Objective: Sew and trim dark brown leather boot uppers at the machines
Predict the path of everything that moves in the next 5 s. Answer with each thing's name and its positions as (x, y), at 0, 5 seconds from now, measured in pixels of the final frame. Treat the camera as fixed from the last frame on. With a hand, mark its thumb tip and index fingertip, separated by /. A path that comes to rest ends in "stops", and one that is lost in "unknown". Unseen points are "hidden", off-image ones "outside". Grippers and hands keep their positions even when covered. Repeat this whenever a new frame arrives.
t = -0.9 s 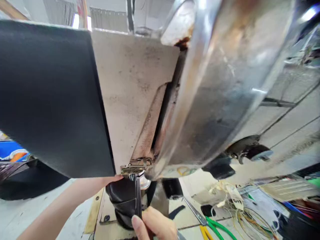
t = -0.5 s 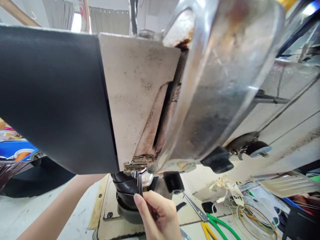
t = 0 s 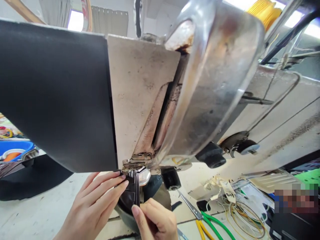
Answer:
dark brown leather boot upper: (130, 199) (146, 207)
left hand: (117, 190)/(128, 184) (140, 186)/(143, 202)
right hand: (136, 205)/(138, 230) (148, 181)/(141, 181)

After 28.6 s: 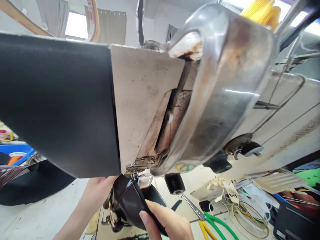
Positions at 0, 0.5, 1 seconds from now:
left hand: (122, 171)/(120, 174) (122, 180)/(112, 190) (122, 185)/(118, 175)

